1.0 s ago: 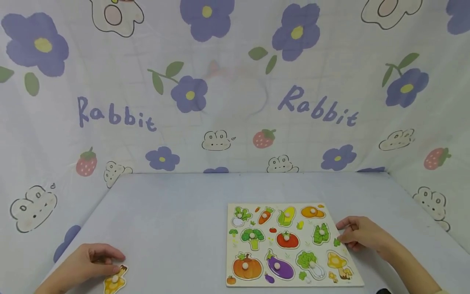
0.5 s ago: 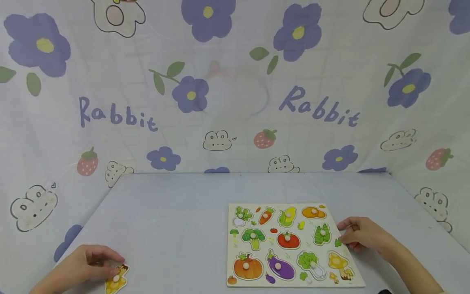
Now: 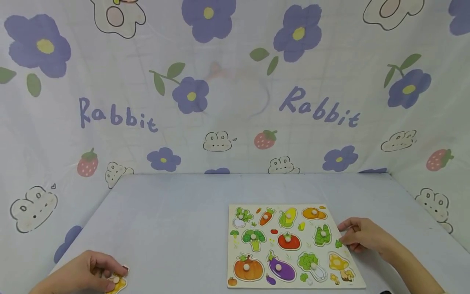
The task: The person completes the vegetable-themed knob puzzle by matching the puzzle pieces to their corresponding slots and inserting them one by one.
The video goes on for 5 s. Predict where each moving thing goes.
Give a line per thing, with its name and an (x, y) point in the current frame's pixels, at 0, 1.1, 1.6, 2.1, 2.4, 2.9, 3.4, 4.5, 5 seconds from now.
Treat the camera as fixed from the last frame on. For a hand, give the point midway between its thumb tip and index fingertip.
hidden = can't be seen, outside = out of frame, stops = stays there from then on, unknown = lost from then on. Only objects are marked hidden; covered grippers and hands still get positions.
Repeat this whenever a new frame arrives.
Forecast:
yellow mushroom puzzle piece: (117, 281) (121, 279) (122, 279) (129, 274) (129, 274) (147, 260) (213, 239) (304, 250) (330, 258)
left hand: (133, 266) (137, 263) (137, 263) (143, 259) (144, 259) (160, 247) (217, 230) (299, 237) (323, 243)

